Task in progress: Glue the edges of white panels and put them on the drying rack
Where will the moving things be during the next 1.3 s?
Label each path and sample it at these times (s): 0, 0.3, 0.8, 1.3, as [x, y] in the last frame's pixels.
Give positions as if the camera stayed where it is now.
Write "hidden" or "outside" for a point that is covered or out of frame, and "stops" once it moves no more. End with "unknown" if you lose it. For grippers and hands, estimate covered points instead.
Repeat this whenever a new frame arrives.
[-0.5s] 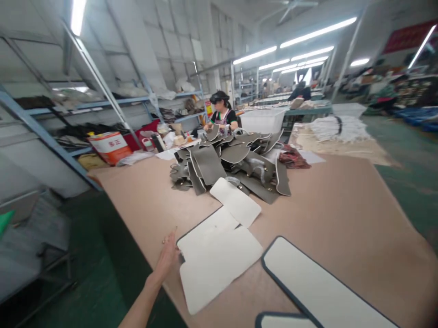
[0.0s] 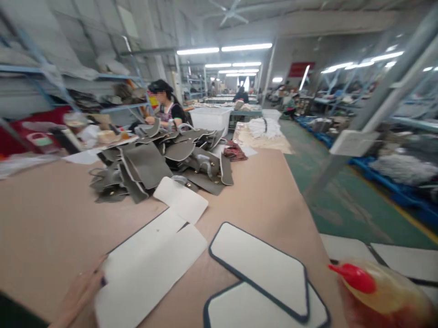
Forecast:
glue squeeze bottle with red nozzle: hidden [414, 307] [420, 298] outside
narrow white panel with dark edging: [260, 268] [260, 268] [255, 263] [264, 247]

